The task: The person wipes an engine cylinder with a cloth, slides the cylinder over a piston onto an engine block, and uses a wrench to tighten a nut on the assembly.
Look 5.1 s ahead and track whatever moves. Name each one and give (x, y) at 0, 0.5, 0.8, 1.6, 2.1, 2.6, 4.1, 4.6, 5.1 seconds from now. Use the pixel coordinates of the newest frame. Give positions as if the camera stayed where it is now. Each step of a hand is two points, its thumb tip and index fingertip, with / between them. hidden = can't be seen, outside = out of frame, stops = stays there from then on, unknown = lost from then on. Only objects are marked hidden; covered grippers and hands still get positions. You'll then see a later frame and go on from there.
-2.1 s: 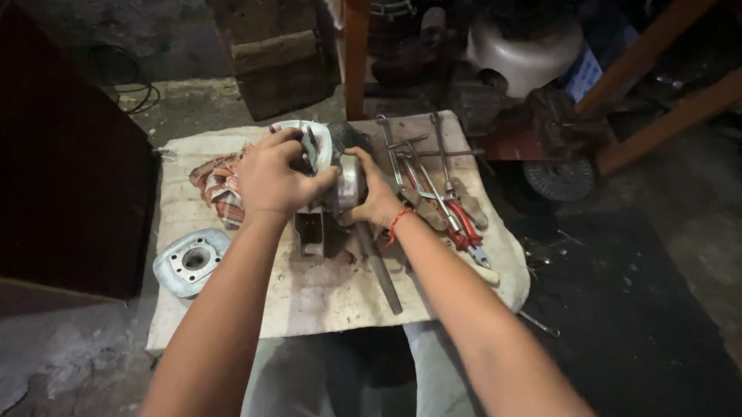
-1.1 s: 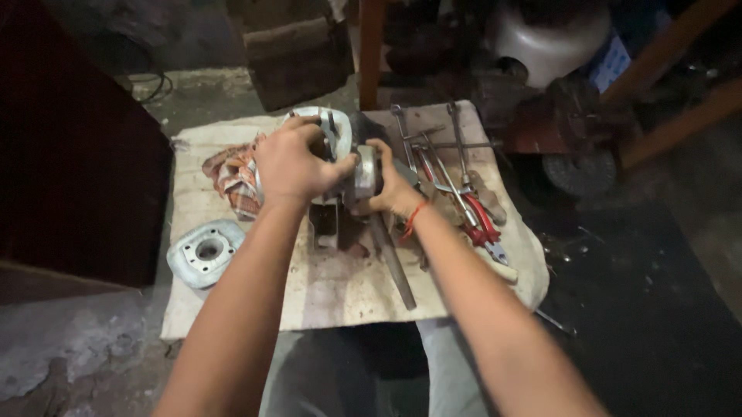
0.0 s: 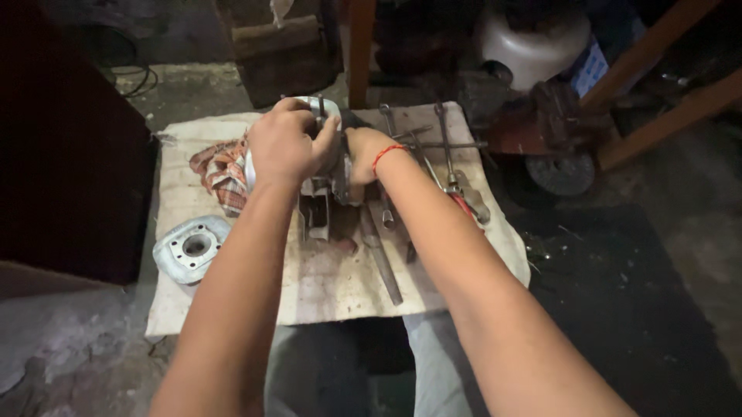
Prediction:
black rubber sole: (355, 120) (357, 123) (358, 122) (449, 153) (455, 165) stops
left hand: (334, 122)/(312, 125) (326, 113)/(312, 115) (325, 122)/(311, 122) (325, 124)/(312, 122) (326, 126)/(311, 126) (325, 128)/(315, 125) (333, 125)/(317, 128) (331, 130)/(287, 98) (270, 156)/(233, 129)
right hand: (357, 200)/(350, 143) (348, 191)/(349, 138) (367, 187)/(365, 129) (464, 190)/(480, 168) (358, 210)/(351, 135) (354, 198)/(352, 132) (350, 114)/(343, 96) (318, 89)/(313, 97) (321, 112)/(318, 103)

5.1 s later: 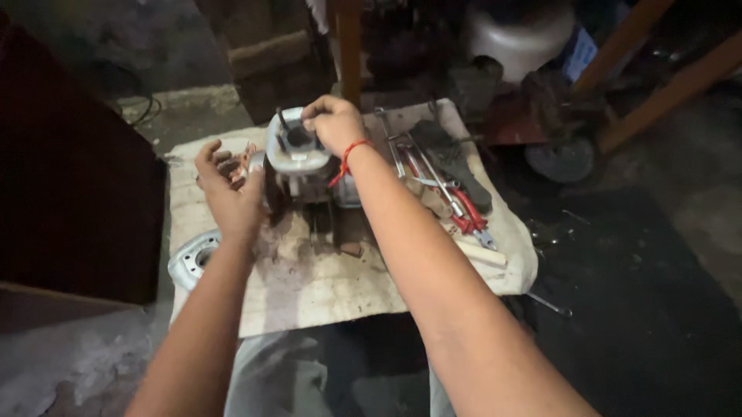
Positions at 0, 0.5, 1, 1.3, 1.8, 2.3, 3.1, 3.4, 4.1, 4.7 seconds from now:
metal engine assembly with finned cylinder: (306, 176) (300, 170) (299, 173) (302, 173) (304, 177) (299, 194) (291, 208) (290, 214) (305, 205) (309, 206)
left hand: (264, 169)/(229, 147) (247, 150)/(271, 161) (252, 148)/(265, 148) (251, 150)/(247, 140) (303, 127)/(289, 108) (274, 176)/(268, 134) (283, 246)/(262, 200) (279, 250)/(264, 204) (337, 203)/(302, 174) (313, 200)/(296, 166)
right hand: (310, 125)/(307, 117) (305, 116)/(303, 109) (307, 116)/(303, 109) (308, 114)/(302, 108) (301, 129)/(303, 123) (292, 156)/(293, 151) (306, 245)/(300, 235) (341, 213)/(355, 159) (339, 198)/(341, 160) (337, 183)/(337, 157)

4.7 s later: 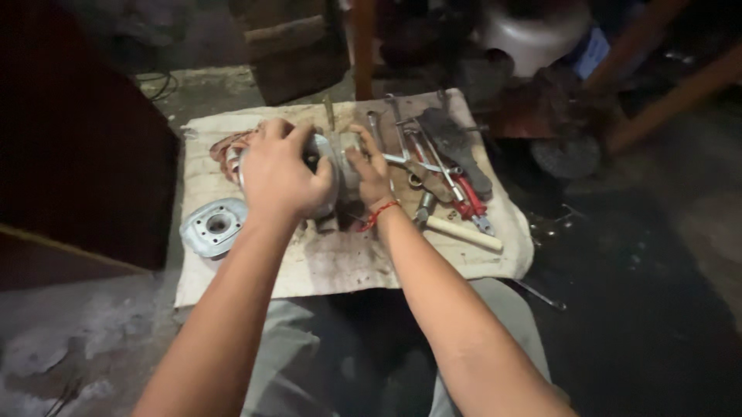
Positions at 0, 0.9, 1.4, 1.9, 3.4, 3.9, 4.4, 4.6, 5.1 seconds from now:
left hand: (324, 162)/(310, 129) (324, 160)/(312, 134) (321, 157)/(312, 135) (320, 156)/(313, 135) (318, 155)/(313, 135) (320, 151)/(312, 129) (320, 152)/(311, 130) (335, 156)/(313, 131) (309, 213)/(309, 122)

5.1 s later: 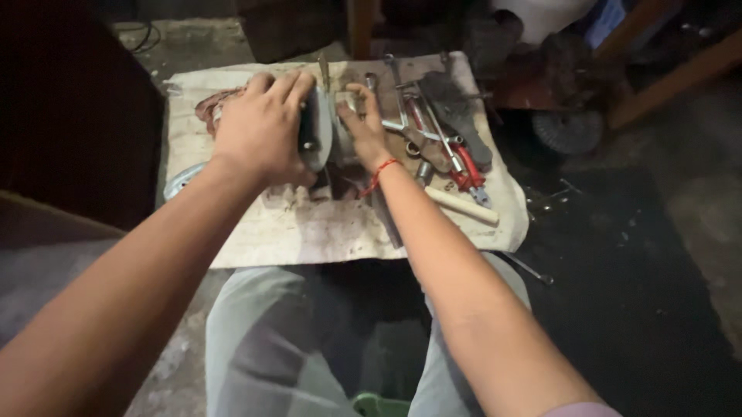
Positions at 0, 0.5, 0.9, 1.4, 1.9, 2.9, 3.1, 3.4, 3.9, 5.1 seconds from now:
metal engine assembly with finned cylinder: (311, 132) (309, 135) (306, 137) (306, 138) (310, 136) (305, 134) (308, 133) (310, 136) (308, 130) (311, 150)
left hand: (303, 180)/(305, 78) (307, 185)/(304, 77) (307, 190)/(302, 82) (310, 188)/(303, 86) (318, 189)/(303, 85) (314, 189)/(303, 84) (314, 189)/(301, 82) (318, 191)/(300, 80) (312, 174)/(297, 76) (315, 183)/(301, 101)
right hand: (339, 110)/(347, 89) (343, 102)/(350, 87) (337, 144)/(348, 84) (343, 174)/(334, 104) (345, 166)/(338, 94) (349, 159)/(342, 89) (344, 145)/(345, 89) (340, 139)/(348, 89) (340, 129)/(346, 89) (305, 90)/(295, 77)

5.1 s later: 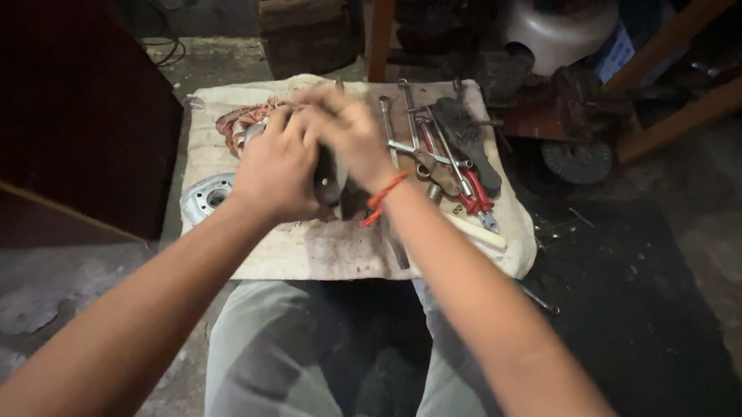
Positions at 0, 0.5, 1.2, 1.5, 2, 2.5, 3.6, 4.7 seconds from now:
metal engine assembly with finned cylinder: (325, 171) (313, 159) (311, 141) (309, 138) (310, 144) (342, 144) (341, 152) (345, 156)
left hand: (326, 203)/(318, 125) (314, 125)/(324, 95) (258, 144)/(261, 149) (258, 141)/(262, 140) (245, 131)/(257, 130) (280, 113)/(295, 120) (315, 85)/(303, 108) (314, 83)/(306, 110)
right hand: (322, 115)/(313, 102) (324, 78)/(307, 76) (320, 89)/(318, 72) (315, 90)/(314, 72) (321, 98)/(317, 78) (417, 130)/(414, 99) (375, 106)/(371, 80) (352, 125)/(356, 87)

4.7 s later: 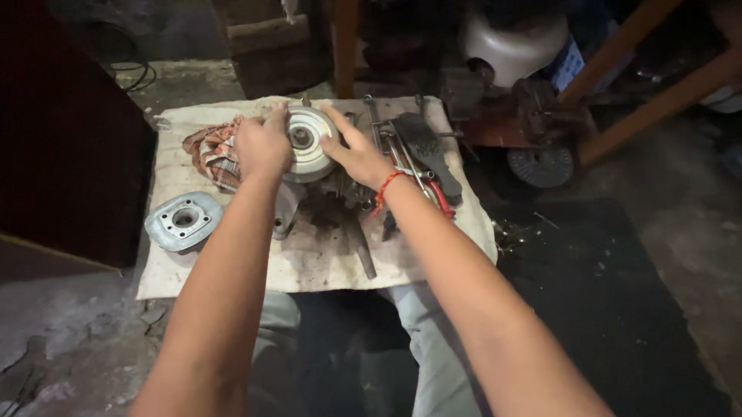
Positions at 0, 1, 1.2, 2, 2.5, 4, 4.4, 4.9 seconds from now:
steel ring wrench: (354, 145) (354, 145) (354, 145) (370, 192) (417, 165) (360, 120) (359, 148) (351, 136)
right hand: (320, 142)/(323, 106) (403, 158)/(405, 141) (402, 173)/(402, 159) (383, 187)/(381, 185) (436, 163)/(438, 182) (427, 130)/(372, 115) (415, 182)/(372, 146) (397, 170)/(376, 160)

